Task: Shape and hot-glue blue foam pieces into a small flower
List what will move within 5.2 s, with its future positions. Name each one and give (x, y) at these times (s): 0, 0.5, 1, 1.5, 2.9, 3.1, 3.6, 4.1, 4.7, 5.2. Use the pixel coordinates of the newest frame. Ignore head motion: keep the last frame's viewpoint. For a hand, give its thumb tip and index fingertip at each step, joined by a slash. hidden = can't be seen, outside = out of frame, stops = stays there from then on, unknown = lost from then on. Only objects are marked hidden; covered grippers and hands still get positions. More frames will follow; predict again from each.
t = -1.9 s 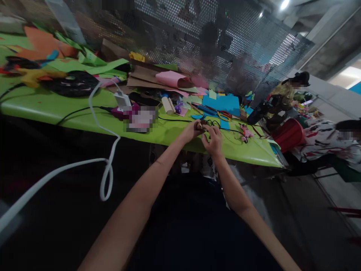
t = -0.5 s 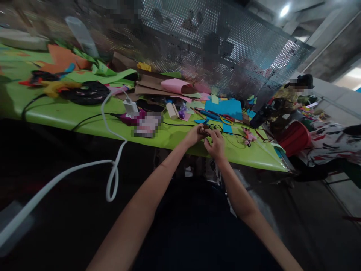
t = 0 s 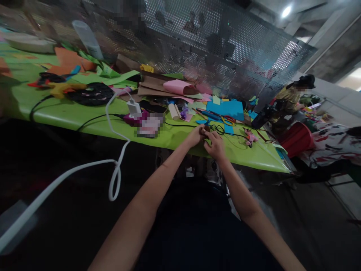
small brown rolled craft piece: (205, 130) (189, 120) (193, 122) (196, 125) hidden (194, 124) (193, 123) (196, 127) (198, 128) (200, 129)
small blue foam piece: (202, 122) (205, 120) (208, 117) (205, 119) (203, 121) stops
left hand: (210, 137)/(205, 132) (197, 122)/(193, 120) (201, 123)/(197, 119) (206, 127)/(201, 126) unknown
right hand: (205, 142)/(202, 133) (209, 123)/(206, 114) (209, 120)/(209, 121) (205, 125)/(206, 125) (204, 126)/(204, 125) (203, 126)/(203, 128) (202, 128)/(206, 127) (202, 127)/(204, 127) (206, 123)/(207, 126) (204, 124)/(205, 126)

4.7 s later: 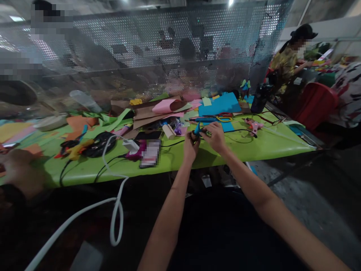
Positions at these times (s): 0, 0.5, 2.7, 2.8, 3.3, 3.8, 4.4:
small brown rolled craft piece: (195, 138) (197, 139) (200, 142) stops
small blue foam piece: (197, 132) (197, 131) (200, 136) (200, 135) (199, 136) (198, 139) (201, 142)
right hand: (199, 132)/(201, 134) (198, 133)/(199, 135) (201, 142)/(201, 142) (201, 143)/(201, 142) (199, 143)/(203, 142) (207, 139)/(206, 138) (204, 139)/(201, 138)

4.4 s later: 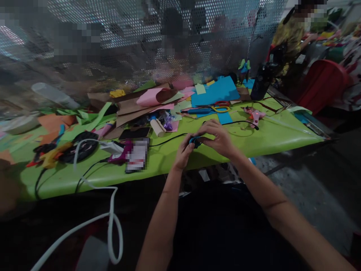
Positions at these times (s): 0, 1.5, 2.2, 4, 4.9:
small brown rolled craft piece: (193, 142) (190, 136) stops
pink hot glue gun: (255, 116) (255, 116) (255, 114) (215, 132) hidden
right hand: (197, 137)/(193, 136) (199, 142)/(195, 141) (249, 118)/(259, 120) (210, 140)/(213, 135) unknown

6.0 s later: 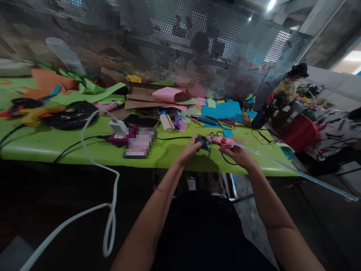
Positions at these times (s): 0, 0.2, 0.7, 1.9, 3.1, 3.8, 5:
pink hot glue gun: (223, 142) (224, 144) (224, 142) (224, 141) (222, 142) hidden (256, 144)

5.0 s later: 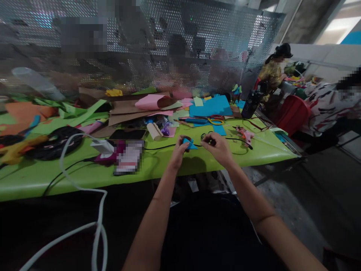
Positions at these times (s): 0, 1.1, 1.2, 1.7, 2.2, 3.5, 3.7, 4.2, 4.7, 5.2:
left hand: (189, 144)/(188, 140) (194, 145)/(191, 142) (195, 145)/(191, 142) (192, 145)/(190, 141) (191, 143)/(191, 140) (197, 144)/(193, 141) (196, 144)/(192, 141) (192, 144)/(191, 141) (189, 148)/(190, 140) (189, 148)/(189, 140)
right hand: (202, 142)/(204, 142) (196, 140)/(195, 142) (196, 140)/(195, 142) (196, 146)/(192, 141) (197, 147)/(192, 146) (198, 146)/(193, 148) (197, 146)/(194, 149) (195, 147)/(192, 148) (193, 148)/(195, 145) (195, 142)/(196, 142)

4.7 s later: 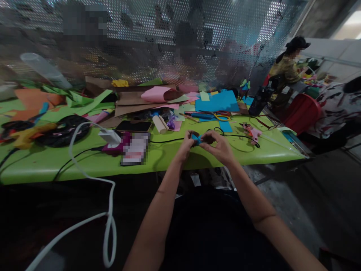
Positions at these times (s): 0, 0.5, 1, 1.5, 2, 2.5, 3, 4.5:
right hand: (199, 143)/(201, 140) (201, 137)/(202, 137) (202, 135)/(198, 137) (201, 135)/(199, 137) (201, 142)/(198, 136) (201, 139)/(198, 140) (204, 137)/(200, 138) (204, 134)/(198, 136)

